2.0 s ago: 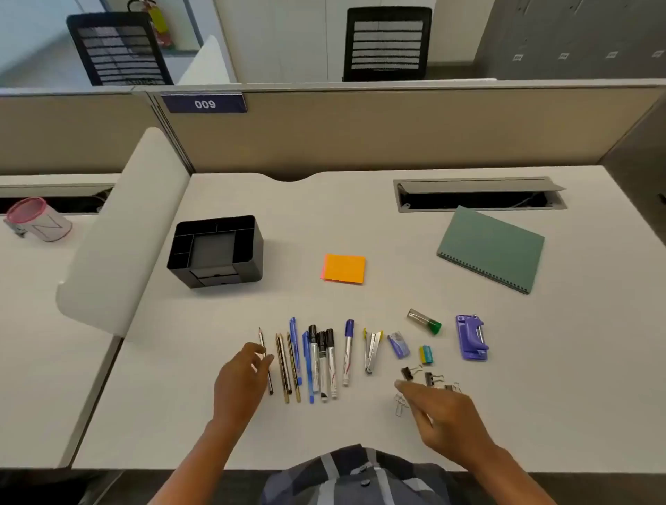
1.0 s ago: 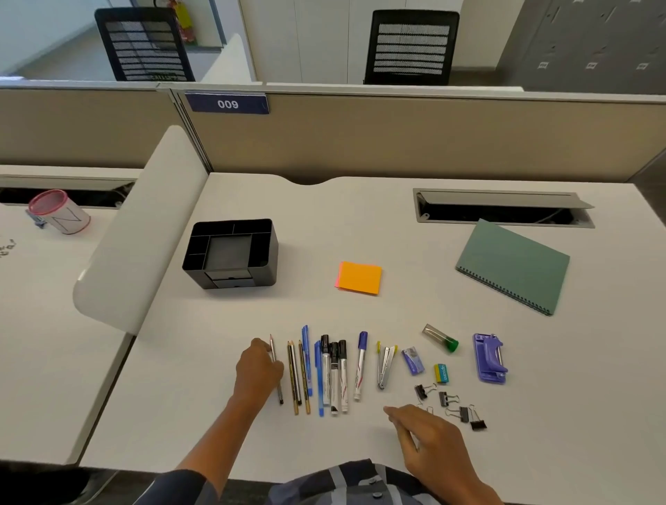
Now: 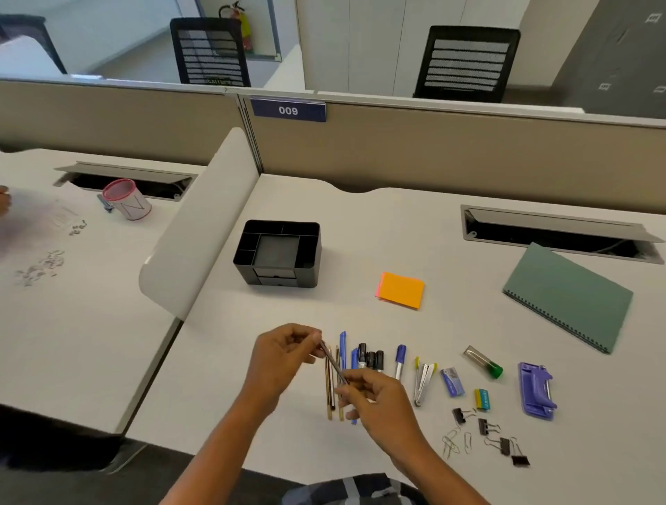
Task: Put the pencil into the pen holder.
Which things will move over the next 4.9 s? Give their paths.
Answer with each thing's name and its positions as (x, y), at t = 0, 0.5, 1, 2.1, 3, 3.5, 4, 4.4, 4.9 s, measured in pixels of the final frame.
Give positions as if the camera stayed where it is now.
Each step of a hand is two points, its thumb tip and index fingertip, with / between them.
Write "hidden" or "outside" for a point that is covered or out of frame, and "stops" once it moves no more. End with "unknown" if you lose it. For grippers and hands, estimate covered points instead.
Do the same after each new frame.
dark pencil: (333, 362) (225, 250) (234, 258) (238, 246) stops
black and gold pencil: (329, 387) (329, 387) (329, 387) (304, 377) (220, 243) (238, 244) (239, 240) (237, 246) (237, 246)
dark striped pencil: (333, 384) (333, 384) (333, 384) (333, 384) (333, 384) (333, 384) (333, 384) (329, 372) (310, 369)
left hand: (317, 337)/(318, 335) (203, 233)/(202, 234) (227, 248)/(225, 250) (293, 367)/(289, 350) (213, 228)/(206, 224) (242, 241)/(238, 237) (239, 239)/(231, 226) (257, 320)/(257, 311) (296, 363)/(294, 356)
right hand: (345, 388)/(340, 373) (349, 398)/(349, 375) (344, 399)/(344, 395) (309, 405)/(317, 415) (316, 394)/(322, 372) (326, 391)/(330, 383) (328, 395)/(336, 397) (325, 386)/(335, 399) (314, 385)/(325, 398)

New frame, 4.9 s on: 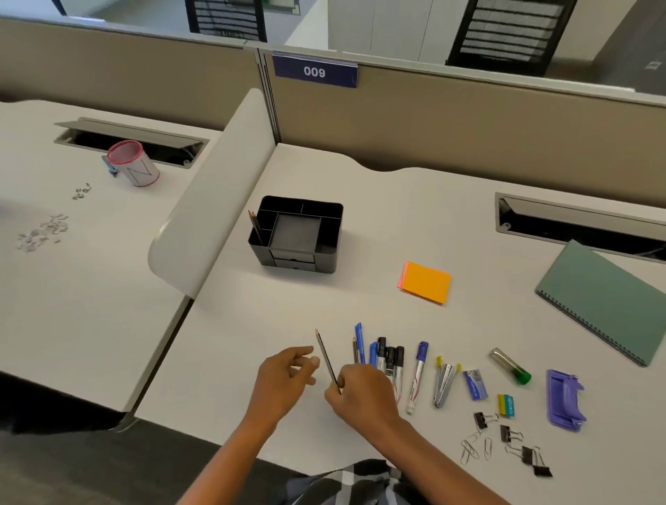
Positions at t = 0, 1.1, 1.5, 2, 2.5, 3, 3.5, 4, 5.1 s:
dark striped pencil: (328, 361) (256, 228) stops
black and gold pencil: (355, 352) (355, 352) (355, 352) (361, 374) (357, 370) (347, 364) (255, 218) (258, 229) (254, 228)
left hand: (316, 357)/(313, 348) (257, 214)/(251, 211) (259, 222)/(255, 220) (252, 216)/(248, 215) (296, 327)/(298, 323) (330, 327)/(333, 324) (236, 203)/(232, 199) (254, 216)/(247, 217) (295, 325)/(298, 309)
right hand: (334, 381)/(344, 394) (363, 381)/(365, 372) (364, 378)/(369, 371) (354, 392)/(365, 395) (361, 394)/(367, 405) (346, 376)/(352, 385) (356, 374)/(364, 363) (365, 374)/(372, 373) (366, 367)/(372, 365)

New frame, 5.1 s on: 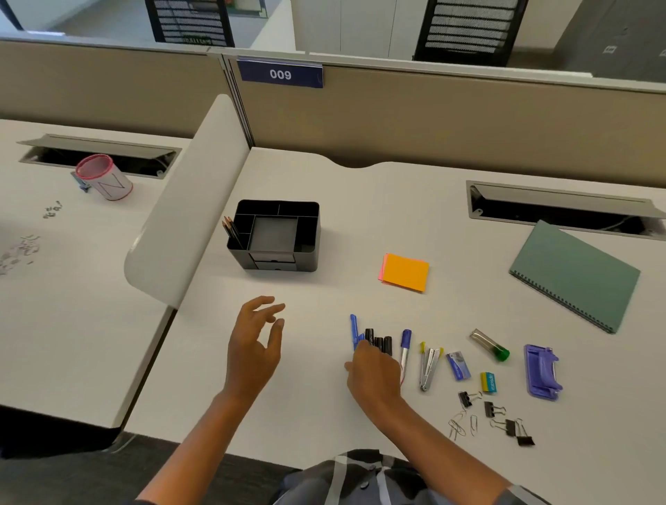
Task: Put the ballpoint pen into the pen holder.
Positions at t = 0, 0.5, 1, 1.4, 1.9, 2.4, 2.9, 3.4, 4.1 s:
blue ballpoint pen: (355, 333) (335, 341) (295, 284) (232, 196) (238, 220) stops
blue ballpoint pen: (362, 338) (362, 338) (362, 338) (362, 338) (362, 338) (371, 352) (341, 342) (225, 196) (240, 217)
left hand: (278, 324)/(279, 308) (314, 339)/(310, 323) (280, 262)/(279, 255) (225, 177)/(222, 171) (237, 205)/(230, 195) (267, 256)/(266, 240) (337, 326)/(333, 320) (216, 185)/(212, 182) (240, 218)/(231, 215)
right hand: (352, 359)/(358, 357) (346, 360)/(351, 368) (325, 340)/(333, 317) (353, 353)/(356, 336) (359, 359)/(370, 365) (367, 373)/(376, 383) (340, 358)/(348, 366) (342, 351)/(348, 332) (359, 358)/(364, 349)

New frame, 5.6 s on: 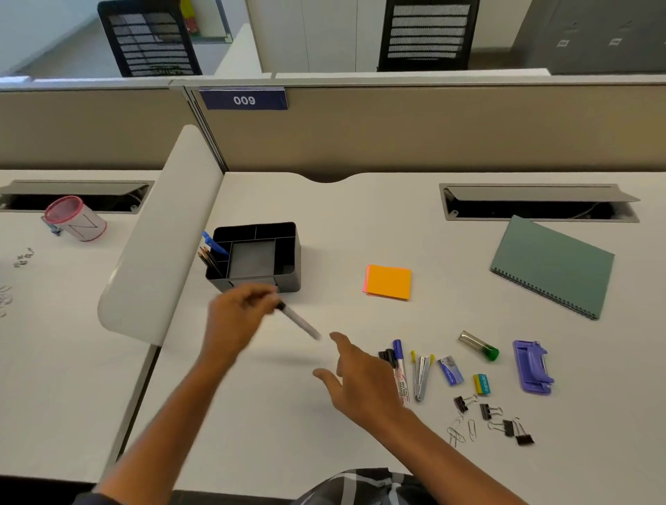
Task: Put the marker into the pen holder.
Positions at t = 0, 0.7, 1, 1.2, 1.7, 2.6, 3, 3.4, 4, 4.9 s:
black-capped marker: (297, 319) (216, 226) (216, 234) (216, 231) (251, 230) stops
black-capped marker: (383, 356) (383, 356) (383, 356) (383, 356) (366, 371) (225, 208) (230, 226) (234, 227) (246, 232) (246, 232)
black-capped marker: (392, 363) (392, 363) (392, 363) (392, 363) (392, 363) (392, 363) (392, 363) (392, 363) (383, 371) (243, 221)
left hand: (277, 299)/(277, 292) (206, 209)/(203, 203) (214, 227)/(209, 222) (212, 223)/(206, 216) (282, 291)/(280, 273) (214, 190)/(211, 182) (229, 214)/(229, 207) (231, 226)/(233, 209) (285, 279)/(284, 255) (237, 210)/(239, 205)
right hand: (317, 364)/(331, 330) (352, 385)/(356, 367) (369, 390)/(378, 384) (382, 385)/(389, 379) (370, 383)/(379, 392) (354, 373)/(363, 352) (357, 379)/(365, 361) (383, 377)/(392, 372) (390, 384)/(396, 389) (351, 368)/(360, 338)

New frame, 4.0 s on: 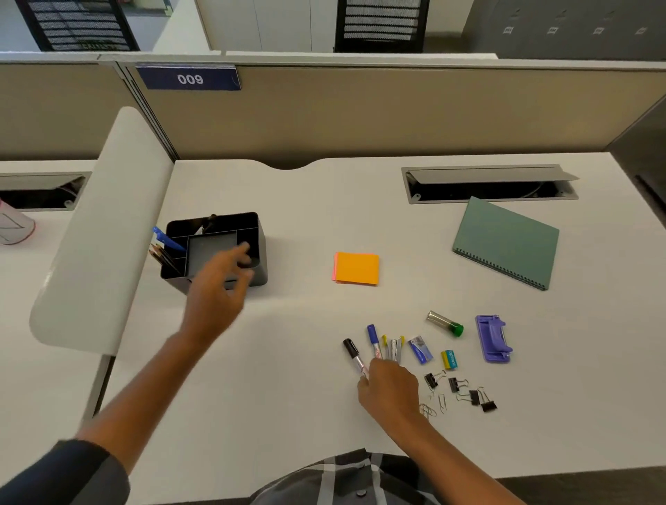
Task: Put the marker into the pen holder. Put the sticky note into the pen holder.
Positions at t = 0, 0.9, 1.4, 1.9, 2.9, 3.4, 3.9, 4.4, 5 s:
black-capped marker: (356, 357) (198, 212) (192, 219) (204, 222) (208, 228) stops
blue-capped marker: (375, 342) (375, 342) (375, 342) (369, 345) (274, 317) (173, 209) (193, 224) (202, 225) (202, 225)
left hand: (248, 273)/(246, 248) (189, 202)/(190, 195) (190, 219)/(189, 216) (197, 223)/(192, 215) (259, 299)/(258, 293) (168, 197)/(171, 186) (194, 217)/(184, 195) (265, 334)/(266, 316) (317, 347)/(318, 325)
right hand: (363, 369)/(369, 373) (324, 359)/(332, 328) (337, 363)/(344, 339) (369, 365)/(377, 355) (290, 347)/(297, 329) (310, 358)/(313, 340) (332, 359)/(334, 341) (380, 297)/(372, 264) (394, 285)/(382, 275)

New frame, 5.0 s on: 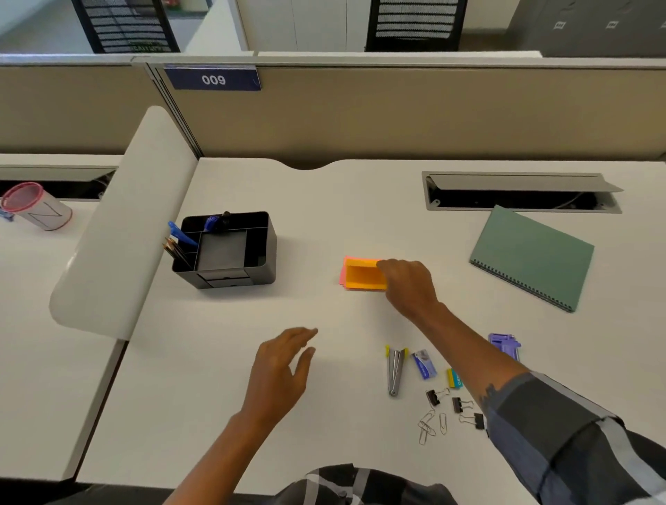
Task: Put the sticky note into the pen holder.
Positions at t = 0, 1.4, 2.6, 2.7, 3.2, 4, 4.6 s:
orange sticky note pad: (364, 271) (249, 217) stops
orange sticky note pad: (364, 282) (364, 282) (349, 252) (338, 257) (251, 200) (250, 215) (250, 215)
left hand: (313, 352)/(316, 330) (226, 217)/(237, 216) (325, 267)/(322, 240) (328, 263)/(328, 238) (237, 190)/(234, 187) (247, 200)/(245, 187) (256, 236)/(259, 225)
right hand: (402, 294)/(389, 282) (381, 291)/(379, 274) (376, 257)/(364, 251) (367, 259)/(354, 255) (361, 284)/(356, 274) (369, 301)/(367, 277) (378, 290)/(369, 267)

